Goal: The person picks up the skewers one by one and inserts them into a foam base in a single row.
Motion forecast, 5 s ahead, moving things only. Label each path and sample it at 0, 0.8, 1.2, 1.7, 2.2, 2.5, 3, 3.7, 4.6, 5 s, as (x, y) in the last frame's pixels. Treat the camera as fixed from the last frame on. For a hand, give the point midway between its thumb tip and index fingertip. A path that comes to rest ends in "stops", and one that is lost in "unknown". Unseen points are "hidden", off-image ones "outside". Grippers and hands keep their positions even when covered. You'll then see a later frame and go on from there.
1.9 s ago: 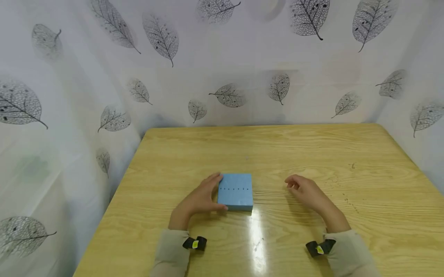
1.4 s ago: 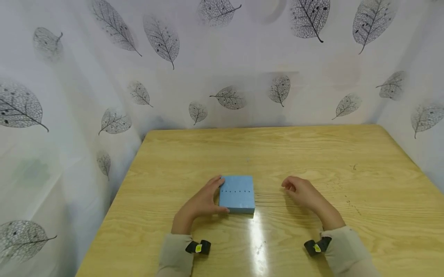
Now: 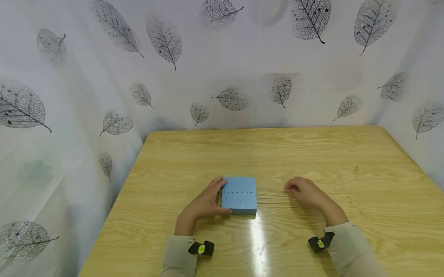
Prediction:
thin wooden skewer: (286, 191) (279, 175) (276, 170) (267, 164) (249, 165) (238, 167) (229, 166) (223, 171) (222, 176) (222, 175)
right hand: (287, 192) (282, 178) (276, 174) (265, 168) (247, 169) (236, 170) (226, 170) (221, 178) (222, 181) (248, 172)

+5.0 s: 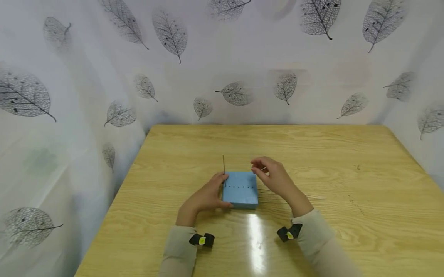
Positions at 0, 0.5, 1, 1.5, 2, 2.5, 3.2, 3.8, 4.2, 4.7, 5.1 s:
thin wooden skewer: (290, 192) (290, 192) (290, 192) (290, 192) (292, 193) (292, 191) (293, 181) (289, 165) (287, 157) (270, 154) (256, 156)
right hand: (251, 167) (283, 173) (297, 178) (300, 187) (299, 190) (298, 191) (301, 184) (294, 171) (284, 167) (267, 165) (253, 166)

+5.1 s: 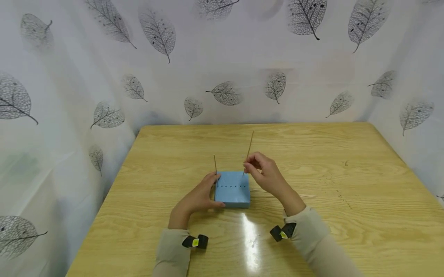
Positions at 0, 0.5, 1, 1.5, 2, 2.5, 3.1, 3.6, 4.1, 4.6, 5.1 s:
thin wooden skewer: (248, 155) (230, 161) (225, 162) (223, 166) (221, 170) stops
right hand: (244, 166) (227, 171) (222, 173) (220, 179) (219, 182) (220, 181) (234, 176) (260, 176) (280, 181) (287, 187) (284, 191)

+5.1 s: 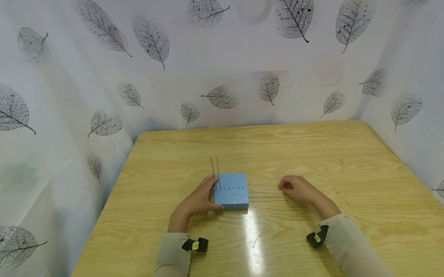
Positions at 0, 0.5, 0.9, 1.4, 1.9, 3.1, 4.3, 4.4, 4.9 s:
thin wooden skewer: (280, 192) (280, 190) (280, 180) (275, 167) (270, 161) (235, 161) (224, 167) (224, 167) (224, 172)
right hand: (281, 190) (282, 191) (284, 181) (277, 171) (268, 165) (233, 167) (222, 171) (222, 172) (222, 181)

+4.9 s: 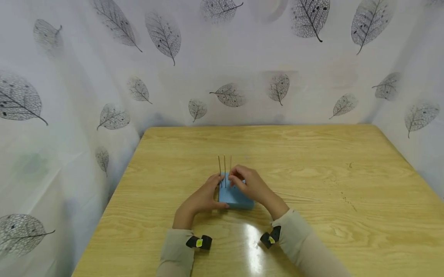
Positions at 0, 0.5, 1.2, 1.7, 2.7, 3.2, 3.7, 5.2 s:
thin wooden skewer: (286, 195) (286, 195) (286, 195) (286, 195) (286, 195) (289, 193) (289, 184) (261, 158)
right hand: (228, 179) (229, 179) (252, 178) (278, 182) (292, 191) (291, 193) (293, 185) (257, 168)

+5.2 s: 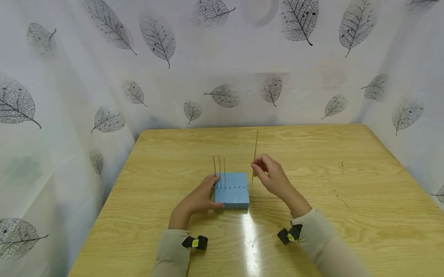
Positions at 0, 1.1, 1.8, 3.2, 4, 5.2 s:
thin wooden skewer: (255, 158) (230, 160) (228, 169) stops
right hand: (252, 167) (226, 168) (225, 178) (250, 177) (271, 186) (276, 192)

